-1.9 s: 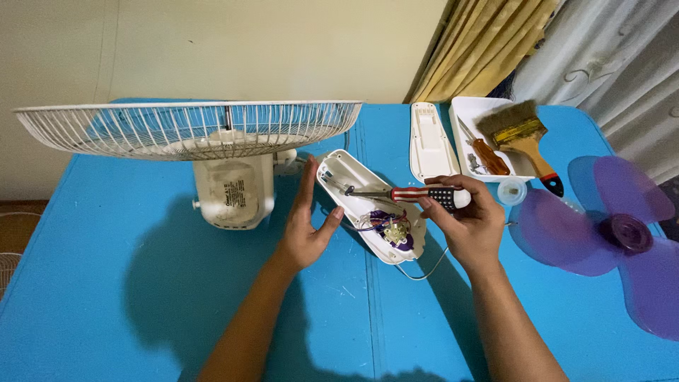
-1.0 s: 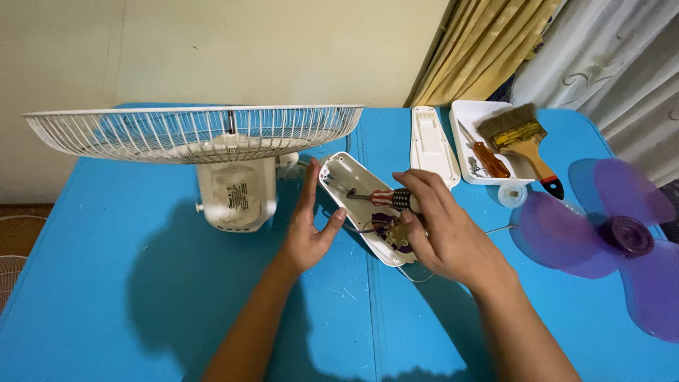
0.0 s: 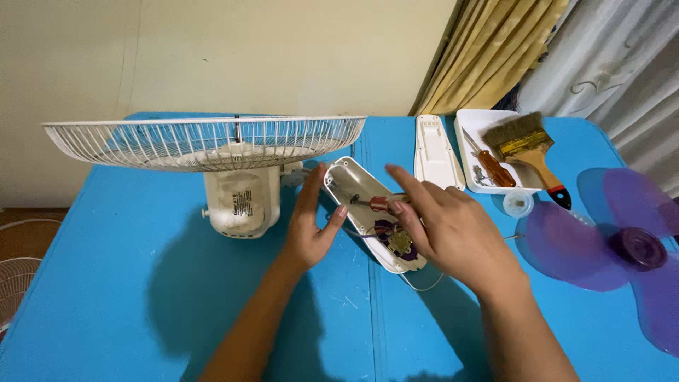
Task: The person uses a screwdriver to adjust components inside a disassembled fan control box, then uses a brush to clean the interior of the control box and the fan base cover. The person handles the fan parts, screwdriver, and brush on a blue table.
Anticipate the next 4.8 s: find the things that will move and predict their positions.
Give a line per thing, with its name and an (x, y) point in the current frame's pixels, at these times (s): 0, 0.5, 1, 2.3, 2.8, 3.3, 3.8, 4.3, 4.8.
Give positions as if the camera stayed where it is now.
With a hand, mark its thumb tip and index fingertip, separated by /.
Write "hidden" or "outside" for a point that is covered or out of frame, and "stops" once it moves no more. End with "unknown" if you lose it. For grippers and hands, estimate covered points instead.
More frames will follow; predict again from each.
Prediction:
left hand: (344, 208)/(320, 166) (346, 199)/(323, 164) (347, 200)/(323, 163) (347, 200)/(322, 163) (347, 200)/(323, 164) (347, 200)/(322, 163) (346, 198)/(322, 162) (338, 175)/(336, 161) (330, 167)/(339, 157)
right hand: (396, 208)/(392, 169) (405, 199)/(409, 171) (402, 209)/(415, 187) (405, 209)/(407, 171) (399, 211)/(417, 173) (398, 215)/(414, 180) (401, 223)/(418, 181) (406, 216)/(404, 189) (399, 232)/(399, 203)

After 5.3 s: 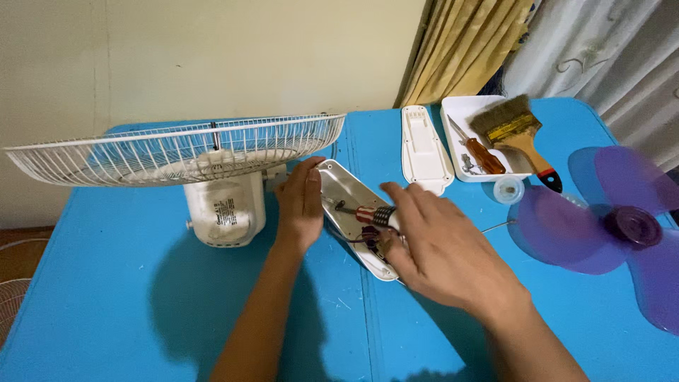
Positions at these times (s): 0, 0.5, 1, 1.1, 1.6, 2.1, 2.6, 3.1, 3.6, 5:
right hand: (382, 233)/(387, 186) (392, 233)/(392, 179) (387, 233)/(388, 187) (384, 234)/(382, 198) (383, 238)/(384, 202) (376, 233)/(378, 199) (378, 236)/(379, 200) (378, 245)/(385, 220) (380, 234)/(386, 199) (376, 238)/(375, 192)

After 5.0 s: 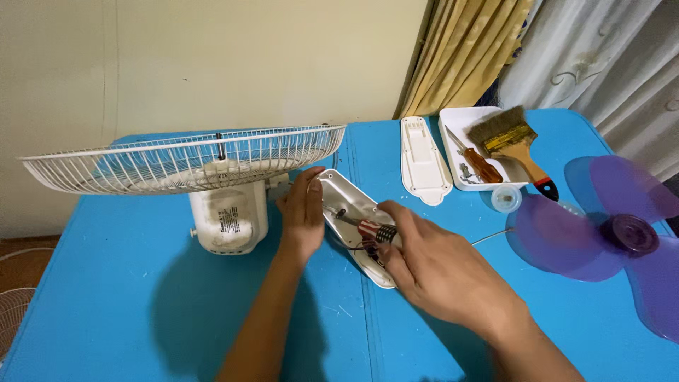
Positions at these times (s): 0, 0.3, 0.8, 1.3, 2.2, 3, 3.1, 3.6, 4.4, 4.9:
flag-patterned screwdriver: (373, 229) (369, 227) (368, 230) (367, 229) (368, 228) (388, 221) (392, 208) (386, 213) stops
right hand: (378, 244)/(377, 200) (385, 235)/(399, 208) (387, 240)/(399, 214) (378, 240)/(387, 200) (381, 235)/(388, 214) (398, 225)/(396, 209) (411, 214)/(413, 195) (408, 219)/(403, 202) stops

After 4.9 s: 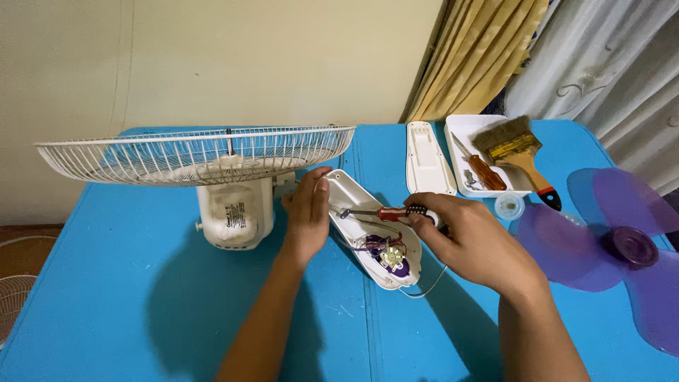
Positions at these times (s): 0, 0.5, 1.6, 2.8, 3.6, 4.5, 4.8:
right hand: (416, 217)/(412, 204) (416, 217)/(410, 201) (411, 221)/(405, 195) (407, 226)/(414, 204) (396, 216)/(401, 188) (391, 218)/(396, 192) (397, 220)/(411, 180)

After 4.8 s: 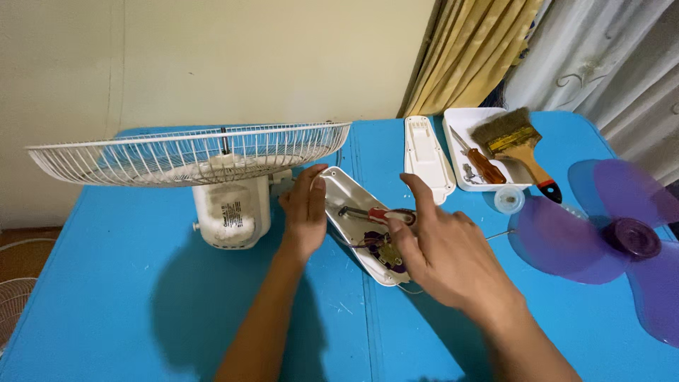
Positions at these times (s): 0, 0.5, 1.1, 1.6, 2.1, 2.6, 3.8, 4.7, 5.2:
flag-patterned screwdriver: (383, 215) (383, 216) (383, 213) (385, 222) (380, 219) (381, 212) (380, 218) (378, 216) (370, 229)
right hand: (394, 220)/(409, 179) (402, 216)/(417, 186) (392, 216)/(400, 178) (391, 237)/(393, 207) (387, 243)/(394, 201) (390, 222)/(405, 182) (398, 209)/(395, 207) (399, 205)/(397, 205) (382, 251)/(372, 223)

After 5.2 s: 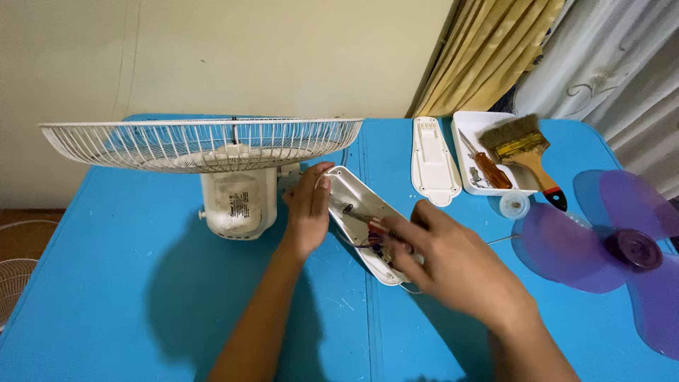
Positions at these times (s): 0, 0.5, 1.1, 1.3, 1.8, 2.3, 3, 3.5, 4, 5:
flag-patterned screwdriver: (379, 225) (379, 228) (378, 224) (375, 228) (377, 224) (385, 216) (436, 188) (413, 189) stops
white fan control box: (369, 225) (368, 226) (367, 222) (367, 224) (367, 221) (367, 220) (371, 216) (377, 211) stops
wide wooden-handled paintbrush: (524, 154) (524, 154) (524, 154) (524, 154) (524, 154) (524, 154) (524, 154) (524, 154) (524, 154) (517, 174)
left hand: (322, 179)/(332, 169) (323, 178)/(333, 166) (321, 177)/(331, 166) (323, 175)/(334, 165) (322, 175)/(332, 165) (322, 173)/(331, 163) (334, 177)/(326, 153) (349, 177)/(333, 154) (346, 177)/(330, 153) (347, 178)/(328, 152)
right hand: (390, 248)/(380, 219) (384, 249)/(408, 212) (388, 238)/(402, 190) (388, 230)/(392, 209) (393, 222)/(398, 210) (399, 216)/(402, 214) (445, 216)/(448, 196) (415, 222)/(413, 195) (535, 177)/(566, 168) (586, 139)/(577, 141)

